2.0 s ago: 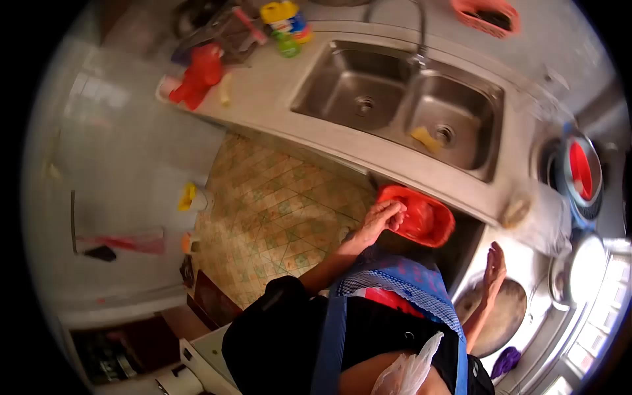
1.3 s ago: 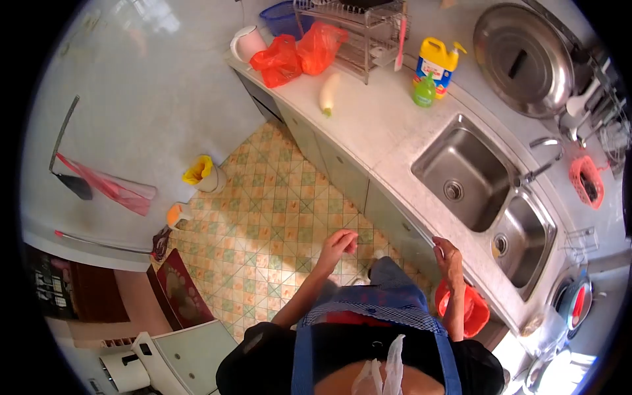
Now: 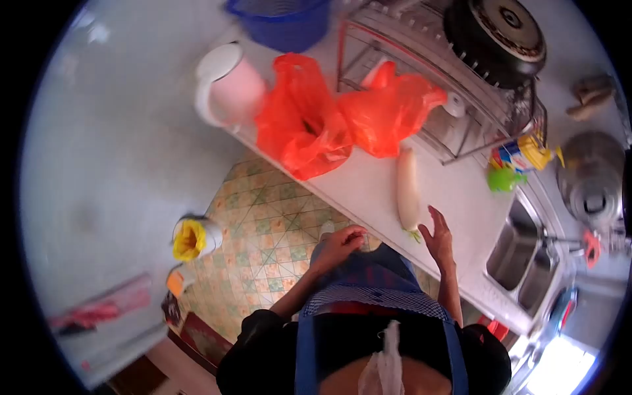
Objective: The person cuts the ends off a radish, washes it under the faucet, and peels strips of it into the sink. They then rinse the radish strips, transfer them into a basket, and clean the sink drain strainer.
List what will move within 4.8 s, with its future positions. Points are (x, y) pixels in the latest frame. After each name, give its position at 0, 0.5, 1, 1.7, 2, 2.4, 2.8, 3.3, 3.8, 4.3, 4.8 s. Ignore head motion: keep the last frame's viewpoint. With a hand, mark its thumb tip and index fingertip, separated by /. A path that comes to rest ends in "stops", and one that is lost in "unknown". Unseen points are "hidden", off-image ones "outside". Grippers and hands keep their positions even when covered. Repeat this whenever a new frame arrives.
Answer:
white daikon radish: (408, 190) (408, 188) (452, 245) (496, 280) (498, 261) (502, 269) (517, 288) (518, 275) (515, 261) (519, 265) (523, 262)
leafy green radish top: (415, 234) (433, 261) (450, 287) (527, 263) (532, 234) (531, 239) (539, 256) (541, 244) (538, 231) stops
left hand: (362, 240)/(365, 233) (368, 215)/(373, 211) (441, 260)/(457, 236) (511, 294)/(512, 279) (521, 265)/(514, 258) (524, 268)/(518, 260) (533, 287)/(528, 282) (535, 274)/(529, 270) (531, 261)/(526, 258) (536, 260)/(530, 260) (536, 263)/(532, 251)
right hand: (423, 226)/(432, 208) (402, 221)/(426, 203) (472, 272)/(452, 264) (516, 306)/(508, 290) (471, 295)/(483, 278) (529, 289)/(538, 281) (547, 251)/(547, 251) (547, 245)/(548, 239) (544, 253)/(545, 253) (576, 251)/(576, 251) unknown

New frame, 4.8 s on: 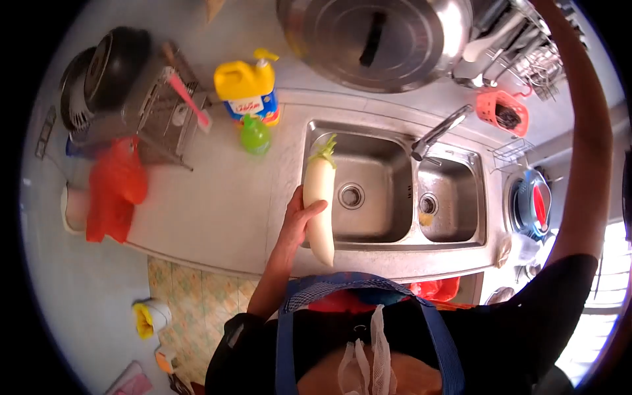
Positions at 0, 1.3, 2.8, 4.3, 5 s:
white daikon radish: (318, 209) (344, 235) (349, 250) (367, 220) (387, 218)
leafy green radish top: (325, 150) (372, 194) (387, 232) (457, 298) hidden
wooden-handled kitchen knife: hidden (377, 218) (393, 240) (444, 313) (447, 275)
left hand: (323, 202)/(317, 187) (355, 241)/(354, 220) (350, 264)/(363, 244) (365, 210)/(366, 198) (383, 207)/(382, 203)
right hand: outside (380, 224)/(382, 214) (385, 244)/(380, 223) (445, 302)/(447, 297) (447, 279)/(447, 263)

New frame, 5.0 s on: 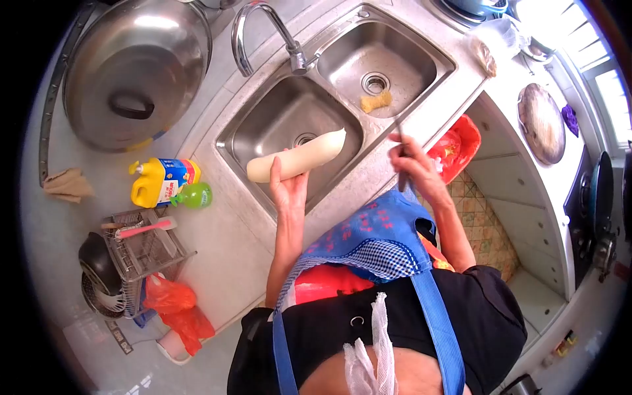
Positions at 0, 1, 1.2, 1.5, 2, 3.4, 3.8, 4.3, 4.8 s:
white daikon radish: (296, 158) (296, 159) (302, 160) (298, 159) (331, 170) (453, 186) (453, 186) (459, 190) (442, 188)
wooden-handled kitchen knife: (402, 150) (350, 147) (355, 150) (357, 151) (390, 163) (475, 162) (470, 162) (475, 162) (480, 162)
left hand: (274, 159)/(284, 150) (274, 163)/(279, 149) (282, 164)/(287, 151) (280, 161)/(281, 146) (338, 193)/(312, 148) (473, 173)/(462, 172) (473, 175)/(460, 171) (472, 193)/(467, 169) (453, 192)/(445, 169)
right hand: (403, 156)/(392, 136) (354, 155)/(341, 127) (358, 158)/(345, 131) (362, 159)/(353, 132) (389, 146)/(383, 158) (479, 169)/(476, 159) (474, 170)/(473, 163) (469, 175)/(470, 173) (478, 160)/(469, 148)

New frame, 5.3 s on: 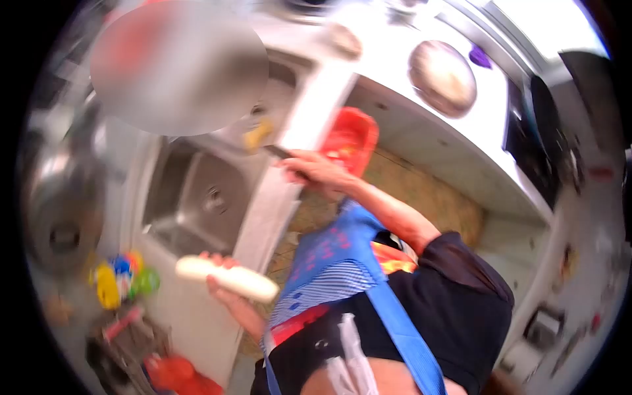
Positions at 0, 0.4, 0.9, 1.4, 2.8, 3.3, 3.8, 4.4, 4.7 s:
white daikon radish: (227, 278) (187, 324) (186, 324) (187, 313) (181, 303) (174, 269) (178, 210) (183, 193) (175, 202)
wooden-handled kitchen knife: (292, 161) (203, 128) (172, 169) (178, 131) hidden hidden hidden hidden hidden
chrome faucet lever: (178, 126) (173, 127) (164, 145) (162, 135) (121, 189) (121, 189) (183, 127) (173, 135) (173, 135)
left hand: (210, 278)/(204, 254) (175, 327)/(170, 307) (171, 329)/(168, 312) (168, 313)/(168, 302) (166, 304)/(170, 294) (157, 273)/(162, 259) (157, 210)/(169, 198) (176, 181)/(178, 182) (150, 192)/(155, 187)
right hand: (284, 164)/(278, 164) (179, 131)/(175, 124) (158, 178)/(163, 173) (174, 146)/(171, 141) unknown

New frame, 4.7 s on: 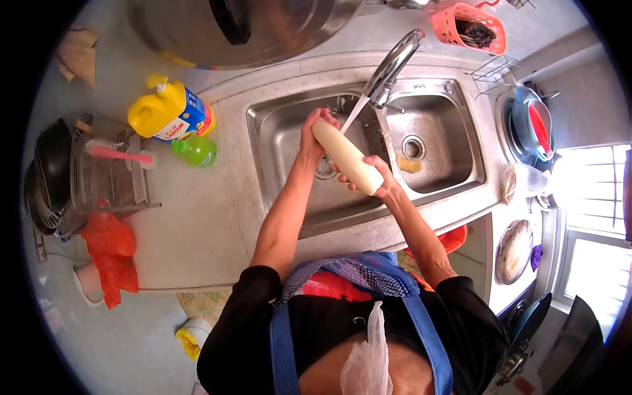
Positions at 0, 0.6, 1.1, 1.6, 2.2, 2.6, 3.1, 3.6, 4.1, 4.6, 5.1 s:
white daikon radish: (347, 156) (299, 137) (360, 160) (336, 169) (337, 163) (351, 151) (338, 164) (354, 136) (330, 195) (315, 223) (234, 263)
left hand: (324, 111)/(333, 115) (302, 117)/(295, 122) (339, 110)/(350, 112) (329, 197)/(334, 181) (341, 190)/(331, 160) (342, 165)/(348, 161) (341, 144)/(349, 144) (342, 117)/(352, 119) (326, 176)/(336, 178) (306, 210)/(319, 205) (226, 280)/(243, 239)
right hand: (362, 160)/(339, 156) (321, 155)/(324, 129) (386, 158)/(355, 168) (338, 153)/(338, 154) (346, 117)/(338, 122) (348, 134)/(355, 128) (335, 175)/(327, 153) (347, 113)/(342, 109) (405, 107)/(402, 98) (152, 108)/(158, 104) (78, 119)/(82, 106)

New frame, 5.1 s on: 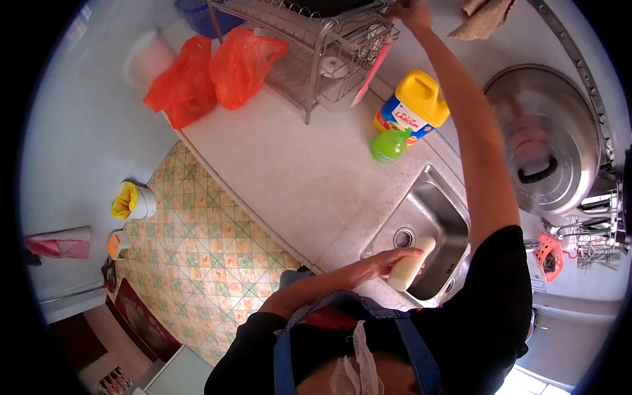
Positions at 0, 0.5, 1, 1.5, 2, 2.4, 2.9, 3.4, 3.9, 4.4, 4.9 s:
white daikon radish: (411, 264) (406, 247) (434, 264) (441, 265) (442, 270) (441, 273) (441, 275) (438, 273) (434, 276) (416, 274) (438, 260)
wooden-handled metal peeler: (395, 14) (471, 239) (446, 295) (453, 296) (446, 292) (445, 280) (440, 291) (450, 269) (443, 281) (438, 253) (451, 271)
left hand: (411, 272)/(425, 255) (408, 232)/(417, 242) (441, 250)/(443, 259) (448, 252)/(451, 260) (450, 256)/(452, 268) (449, 259)/(450, 271) (447, 263)/(448, 273) (442, 262)/(445, 270) (439, 267)/(439, 266) (419, 268)/(420, 272) (445, 243)/(447, 256)
right hand: (390, 2)/(398, 2) (468, 254)/(462, 238) (445, 304)/(442, 297) (452, 306)/(461, 296) (446, 305)/(454, 294) (448, 294)/(453, 283) (445, 304)/(451, 293) (450, 282)/(454, 271) (447, 295)/(452, 283) (439, 261)/(438, 253) (449, 285)/(451, 276)

